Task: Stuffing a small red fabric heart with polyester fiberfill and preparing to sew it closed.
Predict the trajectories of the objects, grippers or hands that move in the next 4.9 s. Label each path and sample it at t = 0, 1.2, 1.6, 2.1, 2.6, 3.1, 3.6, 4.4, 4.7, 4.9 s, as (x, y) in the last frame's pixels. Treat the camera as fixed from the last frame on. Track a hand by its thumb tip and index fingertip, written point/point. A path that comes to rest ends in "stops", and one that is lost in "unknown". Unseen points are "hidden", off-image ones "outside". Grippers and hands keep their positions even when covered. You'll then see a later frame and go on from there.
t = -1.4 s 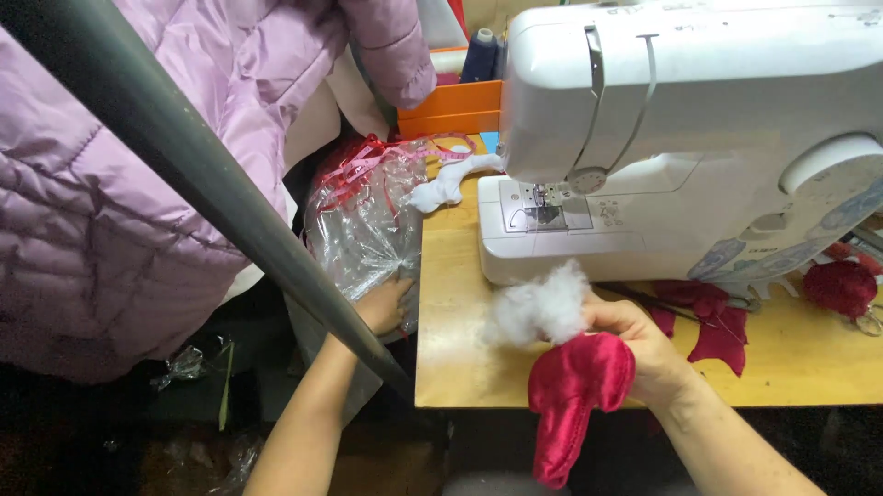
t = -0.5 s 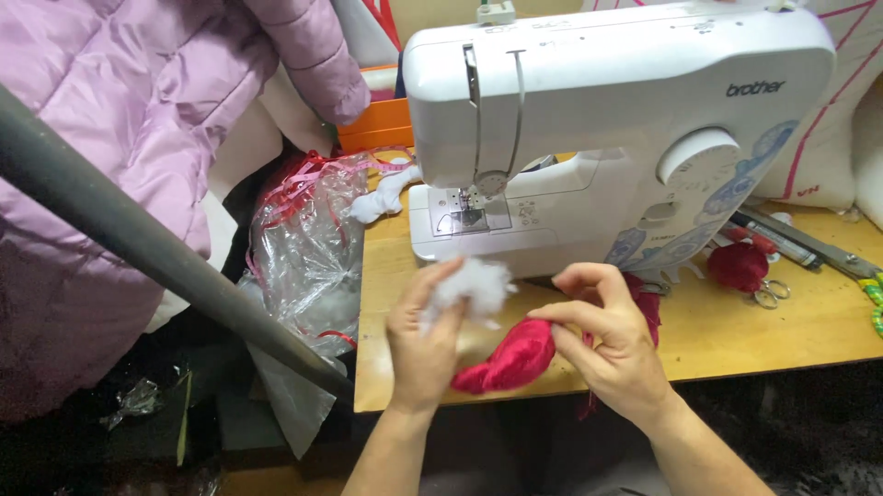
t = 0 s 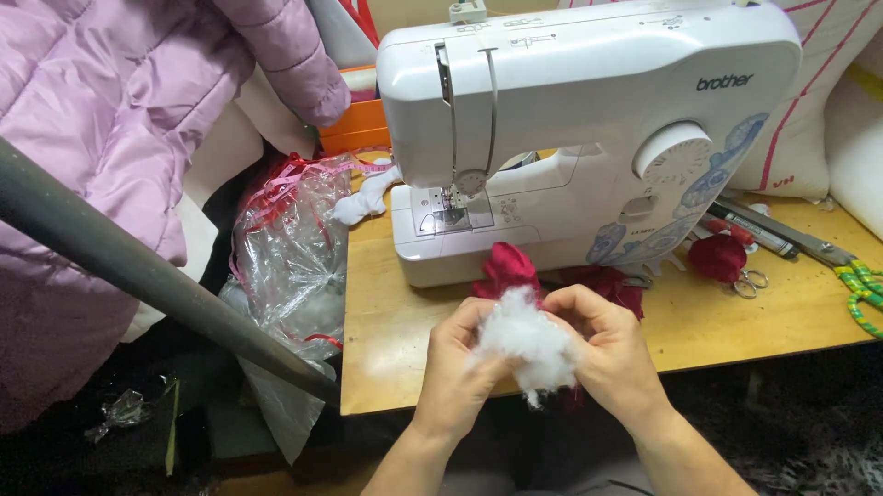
red velvet plush body: (508, 273) (537, 266) (524, 266) (528, 263) (522, 264) (530, 266) (527, 265) (530, 255) (530, 256) (529, 263)
white fiberfill clump: (524, 342) (528, 334) (514, 326) (494, 318) (527, 335) (529, 337) (530, 336) (514, 321) (507, 325) (502, 330)
left hand: (532, 351)/(518, 317) (520, 332)/(529, 323) (514, 319)/(509, 294) (499, 312)/(484, 299) (523, 322)/(509, 311) (514, 325)/(500, 311) (502, 314)/(522, 316) (512, 310)/(521, 321) (510, 310)/(505, 281) (509, 306)/(510, 305)
right hand: (545, 322)/(537, 318) (542, 314)/(538, 321) (536, 321)/(531, 326) (525, 317)/(523, 323) (544, 331)/(537, 327) (545, 320)/(543, 328) (538, 315)/(540, 326) (529, 313)/(531, 322) (537, 313)/(543, 325) (530, 318)/(528, 327)

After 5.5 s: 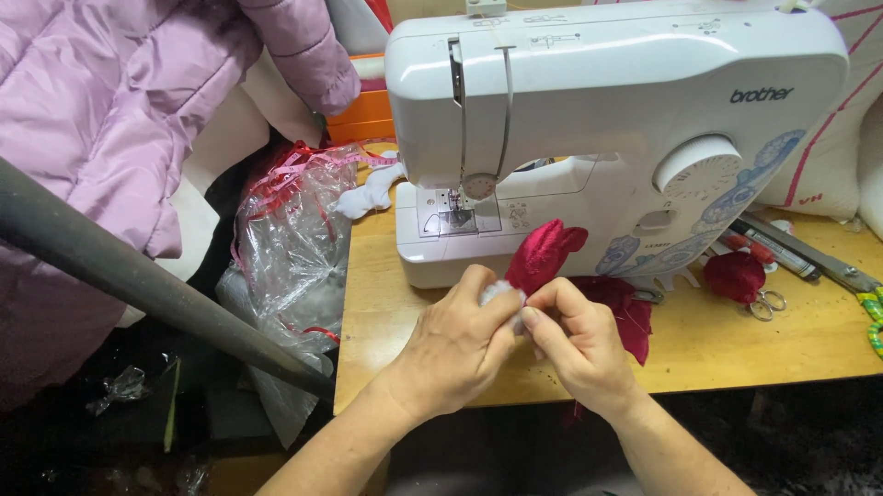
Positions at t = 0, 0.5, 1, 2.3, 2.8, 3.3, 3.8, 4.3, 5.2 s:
red velvet plush body: (539, 260) (536, 262) (531, 260) (533, 257) (512, 260) (515, 264) (523, 255) (499, 266) (510, 264)
white fiberfill clump: (502, 299) (497, 316) (522, 340) (513, 341) (500, 330) (490, 319) (492, 307) (476, 319) (491, 313)
left hand: (512, 323)/(516, 312) (513, 300)/(478, 305) (518, 321)/(509, 288) (510, 345)/(514, 303) (501, 319)/(510, 316) (497, 306)/(479, 305) (498, 318)/(514, 324) (491, 310)/(468, 308) (497, 325)/(467, 309)
right hand: (528, 313)/(530, 324) (523, 318)/(530, 328) (533, 316)/(528, 325) (528, 317)/(534, 329) (521, 317)/(527, 332) (512, 321)/(516, 334) (512, 315)/(517, 326) (499, 322)/(507, 336) (517, 317)/(522, 330)

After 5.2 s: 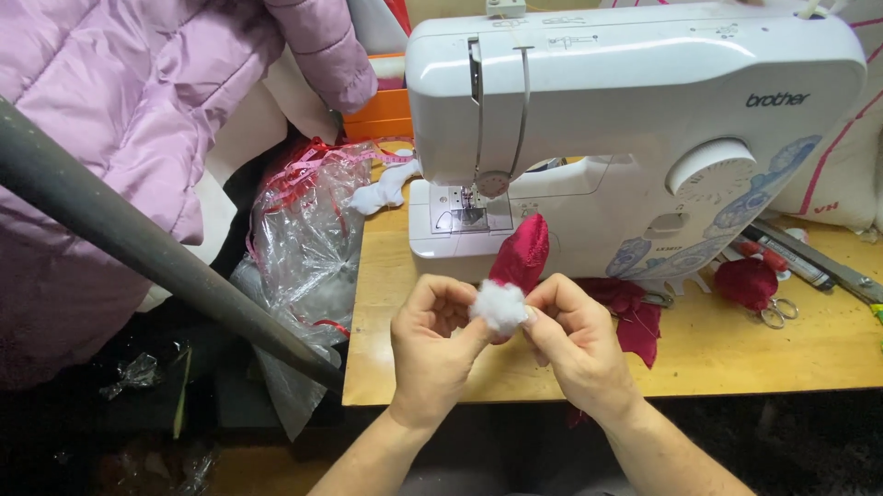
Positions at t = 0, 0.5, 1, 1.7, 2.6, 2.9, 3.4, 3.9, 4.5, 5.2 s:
red velvet plush body: (520, 259) (528, 258) (515, 270) (509, 283) (514, 287) (513, 305) (493, 295) (514, 295) (496, 291) (515, 313)
white fiberfill clump: (499, 307) (509, 305) (517, 308) (524, 319) (550, 307) (539, 317) (534, 302) hidden hidden hidden
left hand: (506, 318)/(477, 302) (481, 338)/(504, 310) (505, 326)/(492, 303) (508, 320)/(506, 295) (475, 310)/(478, 292) (493, 306)/(514, 281) (503, 303)/(495, 280) (501, 296)/(498, 288) (489, 292)/(506, 275) (518, 325)/(502, 277)
right hand: (525, 312)/(530, 325) (522, 314)/(527, 327) (535, 306)/(542, 317) (532, 318)/(538, 329) (560, 295)/(564, 309) (552, 306)/(557, 315) (538, 336)/(526, 304) (526, 328)/(523, 289) (526, 324)/(522, 275) (542, 336)/(534, 262)

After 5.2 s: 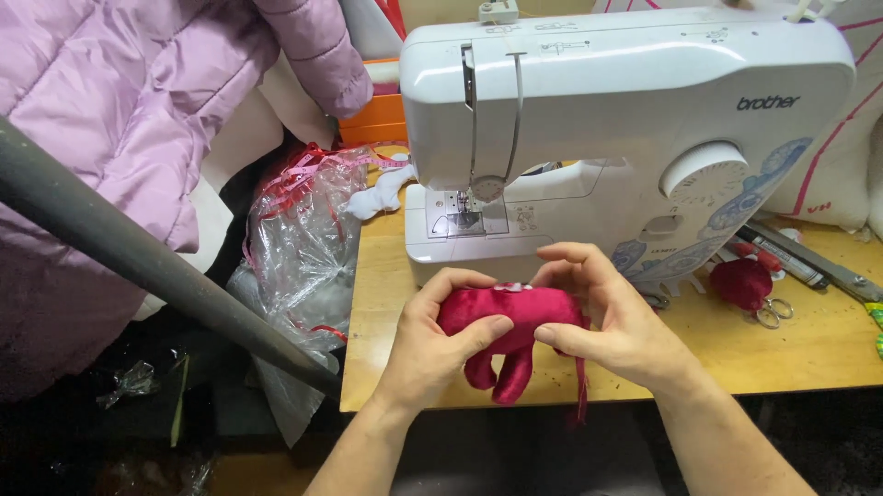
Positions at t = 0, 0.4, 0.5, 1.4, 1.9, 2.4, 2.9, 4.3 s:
red velvet plush body: (512, 318) (532, 331) (541, 341) (545, 372) (551, 370) (519, 350) (514, 313) (518, 329)
left hand: (515, 330)/(498, 283) (522, 340)/(525, 309) (525, 371)/(522, 338) (521, 396)/(529, 371) (527, 395)/(531, 361) (515, 336)/(516, 333) (486, 332)/(481, 276) (506, 364)/(512, 295)
right hand: (539, 341)/(530, 267) (540, 353)/(527, 303) (544, 361)/(531, 311) (556, 387)/(544, 337) (557, 384)/(550, 334) (543, 319)/(524, 313) (562, 312)/(557, 263) (537, 365)/(557, 267)

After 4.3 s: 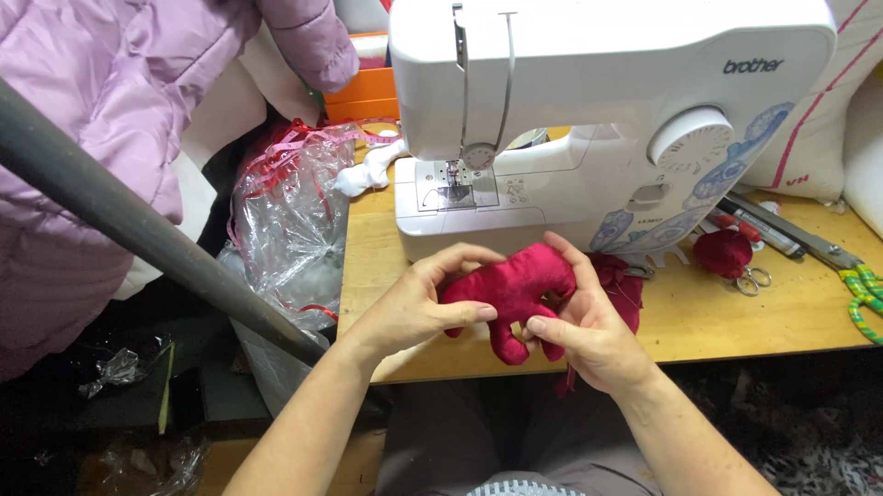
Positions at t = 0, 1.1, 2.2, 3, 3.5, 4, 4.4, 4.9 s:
red velvet plush body: (510, 291) (506, 297) (492, 307) stops
round red plush head with white ears: (722, 254) (780, 248) (627, 279) (571, 268) (547, 277) (532, 290) (542, 296) (539, 300)
left hand: (499, 324)/(504, 258) (488, 289)/(490, 263) (584, 331)/(570, 250) (575, 310)/(538, 292) (512, 259)/(523, 254) (498, 265)/(494, 280) (476, 256)/(501, 250) (548, 297)/(519, 281)
right hand: (530, 326)/(549, 231) (758, 259)/(787, 221) (628, 306)/(652, 283) (593, 291)/(564, 214) (571, 294)/(547, 237) (532, 308)/(515, 264) (549, 317)/(526, 265) (584, 270)/(532, 282)

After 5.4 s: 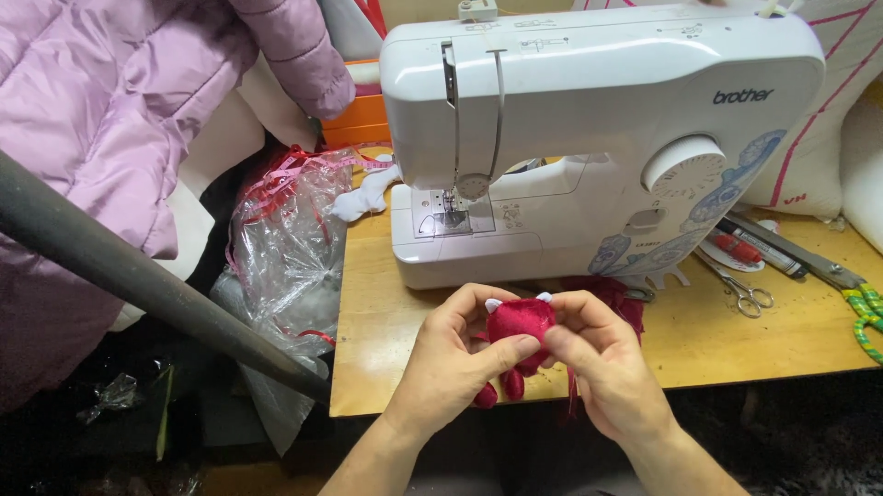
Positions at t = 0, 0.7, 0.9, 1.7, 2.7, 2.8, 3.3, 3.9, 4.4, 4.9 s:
red velvet plush body: (502, 383) (502, 383) (502, 383) (502, 383) (502, 383) (502, 383) (502, 383) (502, 383) (486, 321) (487, 359)
round red plush head with white ears: (521, 331) (535, 354) (533, 350) (523, 335) (514, 307) (510, 310) (445, 357) (527, 328) (588, 316) (551, 326)
left hand: (538, 343)/(521, 308) (551, 359)/(544, 342) (547, 354)/(547, 328) (524, 325)/(510, 318) (501, 336)/(485, 317) (499, 330)/(490, 326) (390, 301)/(402, 308) (428, 306)/(421, 295) (484, 347)/(471, 300) (489, 377)/(496, 327)
right hand: (556, 328)/(545, 309) (558, 309)/(564, 322) (570, 304)/(560, 321) (538, 342)/(533, 308) (523, 315)/(518, 291) (525, 318)/(522, 296) (507, 318)/(494, 275) (541, 320)/(519, 301) (602, 319)/(584, 287) (552, 331)/(532, 309)

